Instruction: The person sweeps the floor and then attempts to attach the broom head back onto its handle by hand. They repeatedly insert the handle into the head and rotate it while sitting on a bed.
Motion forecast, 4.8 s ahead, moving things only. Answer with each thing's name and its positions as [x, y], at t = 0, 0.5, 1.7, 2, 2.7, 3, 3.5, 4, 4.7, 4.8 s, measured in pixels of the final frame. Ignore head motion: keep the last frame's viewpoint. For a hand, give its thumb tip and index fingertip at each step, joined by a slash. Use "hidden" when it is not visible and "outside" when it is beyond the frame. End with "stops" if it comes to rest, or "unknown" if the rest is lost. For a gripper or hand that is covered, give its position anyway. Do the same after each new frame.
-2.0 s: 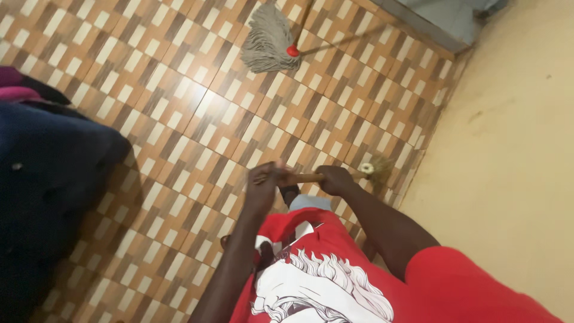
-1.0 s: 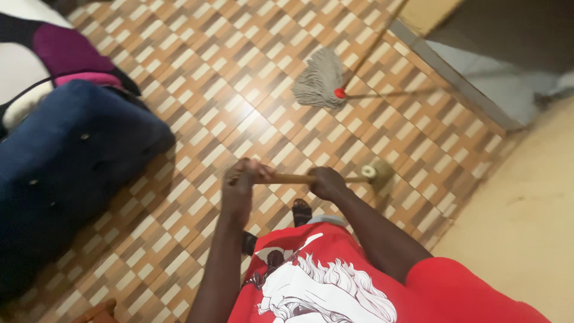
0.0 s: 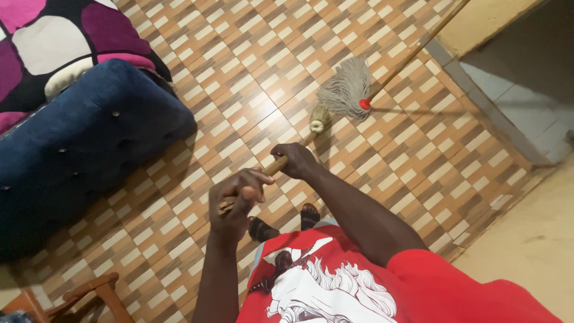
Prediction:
wooden-handled straw broom: [280, 162] [341, 192] [325, 182] [383, 209] [294, 160] [269, 146] [279, 172] [201, 105] [167, 3] [178, 12]
left hand: [248, 189]/[252, 203] [297, 152]/[300, 171] [265, 161]/[276, 182] [346, 174]/[349, 187] [257, 163]/[265, 182] [204, 134]/[222, 152] [238, 125]/[239, 133] [111, 41]/[129, 72] outside outside
right hand: [278, 162]/[275, 155] [339, 197]/[337, 195] [324, 183]/[320, 179] [378, 212]/[374, 209] [291, 158]/[287, 154] [270, 146]/[272, 145] [285, 186]/[292, 185] [216, 127]/[214, 121] [188, 36]/[191, 33] [200, 45]/[202, 41]

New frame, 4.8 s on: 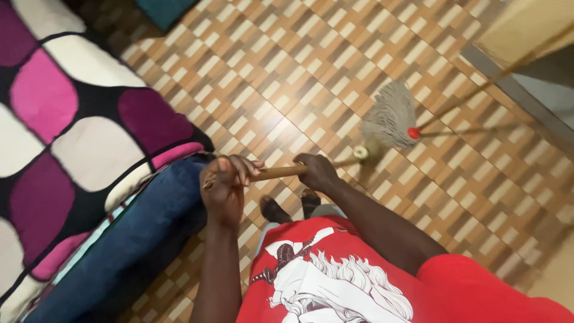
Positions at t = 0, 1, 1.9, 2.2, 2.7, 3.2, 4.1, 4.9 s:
wooden-handled straw broom: [298, 170] [210, 84] [273, 32] outside [297, 10] [288, 10] outside outside
left hand: [220, 161]/[238, 181] [105, 42]/[136, 80] outside outside outside outside outside outside
right hand: [296, 169]/[295, 161] [228, 92]/[228, 88] [276, 67]/[274, 63] [261, 4]/[258, 0] [293, 51]/[295, 42] [285, 47]/[285, 42] [245, 36]/[257, 27] outside

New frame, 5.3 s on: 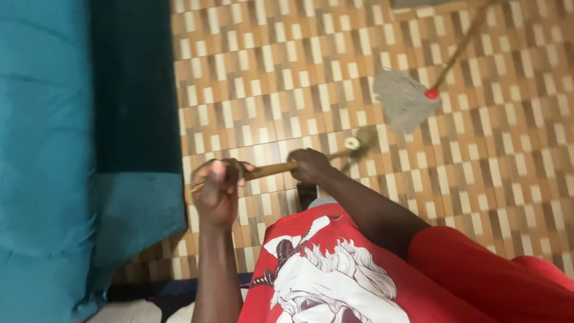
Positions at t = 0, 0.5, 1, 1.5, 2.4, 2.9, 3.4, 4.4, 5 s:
wooden-handled straw broom: [291, 165] [348, 165] [264, 115] [331, 180] [232, 154] [310, 223] [263, 183] [292, 239] [190, 217]
left hand: [222, 167]/[232, 187] [322, 133]/[325, 155] [213, 110]/[222, 130] [307, 126]/[308, 138] [145, 152]/[169, 169] [288, 171]/[277, 189] [219, 173]/[223, 194] [259, 222]/[248, 238] [103, 249]/[112, 253]
right hand: [295, 175]/[293, 167] [344, 176]/[344, 170] [268, 117]/[267, 111] [329, 183]/[329, 177] [247, 142]/[248, 136] [307, 219]/[310, 210] [265, 171]/[260, 167] [289, 231]/[289, 223] [215, 200]/[216, 191]

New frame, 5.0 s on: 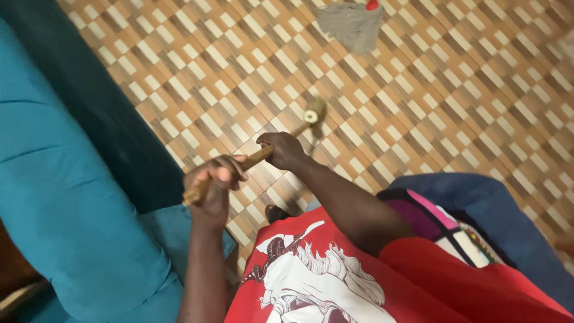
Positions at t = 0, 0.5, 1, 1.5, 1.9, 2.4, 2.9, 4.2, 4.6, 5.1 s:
wooden-handled straw broom: [264, 153] [309, 179] [236, 149] [232, 179] [289, 189] [259, 158] [296, 151] [253, 101] [255, 155] [261, 28]
left hand: [229, 169]/[232, 184] [276, 147]/[275, 166] [232, 170]/[227, 194] [190, 181]/[192, 199] [271, 176]/[265, 193] [275, 188]/[257, 179] [296, 160]/[290, 159] [262, 111]/[262, 120] [258, 162]/[259, 165] [260, 42]/[261, 47]
right hand: [266, 151]/[261, 144] [307, 185]/[301, 178] [234, 139]/[231, 135] [240, 176]/[233, 167] [296, 193]/[285, 187] [245, 143]/[238, 140] [317, 88]/[319, 94] outside [251, 92]/[262, 94] outside

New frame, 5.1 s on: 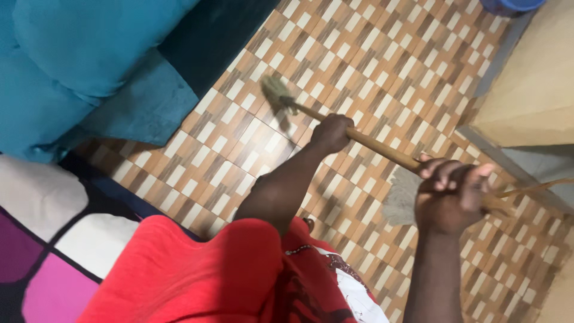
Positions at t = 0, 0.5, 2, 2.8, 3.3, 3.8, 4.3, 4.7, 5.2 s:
wooden-handled straw broom: [361, 137] [294, 220] [308, 188] [354, 186] [376, 192] [446, 231] [333, 266] [428, 227] [416, 219]
left hand: [352, 133]/[348, 134] [292, 218]/[285, 217] [300, 181]/[292, 186] [343, 189]/[334, 187] [358, 185]/[354, 184] [423, 218]/[412, 214] [321, 251]/[311, 253] [403, 208]/[396, 207] [392, 213]/[383, 210]
right hand: [494, 170]/[448, 192] [389, 190]/[377, 210] [373, 179]/[376, 198] [470, 171]/[461, 193] [481, 207]/[470, 226] outside [410, 262]/[413, 275] [548, 272]/[541, 291] [542, 219]/[542, 237]

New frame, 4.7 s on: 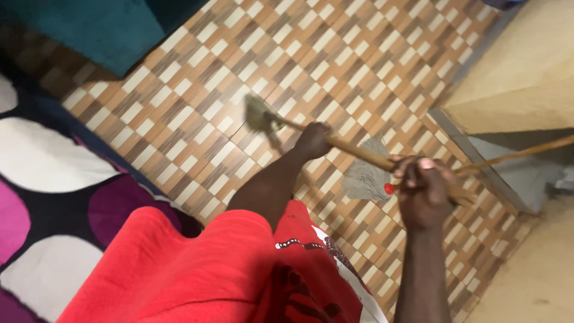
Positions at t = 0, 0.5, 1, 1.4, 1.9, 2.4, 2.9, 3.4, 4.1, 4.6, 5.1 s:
wooden-handled straw broom: [343, 145] [332, 137] [256, 149] [366, 116] [327, 154] [360, 154] [415, 181] [308, 222] [471, 174] [340, 177] [408, 145]
left hand: [334, 144]/[328, 142] [319, 142]/[312, 140] [254, 156]/[248, 157] [355, 119]/[350, 117] [315, 160]/[307, 159] [343, 151]/[338, 152] [393, 175]/[385, 172] [296, 217]/[288, 217] [442, 169]/[435, 164] [326, 179]/[320, 178] [386, 141]/[381, 140]
right hand: [426, 163]/[418, 186] [440, 124]/[436, 141] [313, 126]/[315, 141] [463, 126]/[453, 152] [425, 130]/[424, 147] [445, 165]/[447, 185] [548, 204]/[536, 226] [370, 208]/[372, 218] outside [425, 168]/[429, 177] [488, 176]/[485, 188]

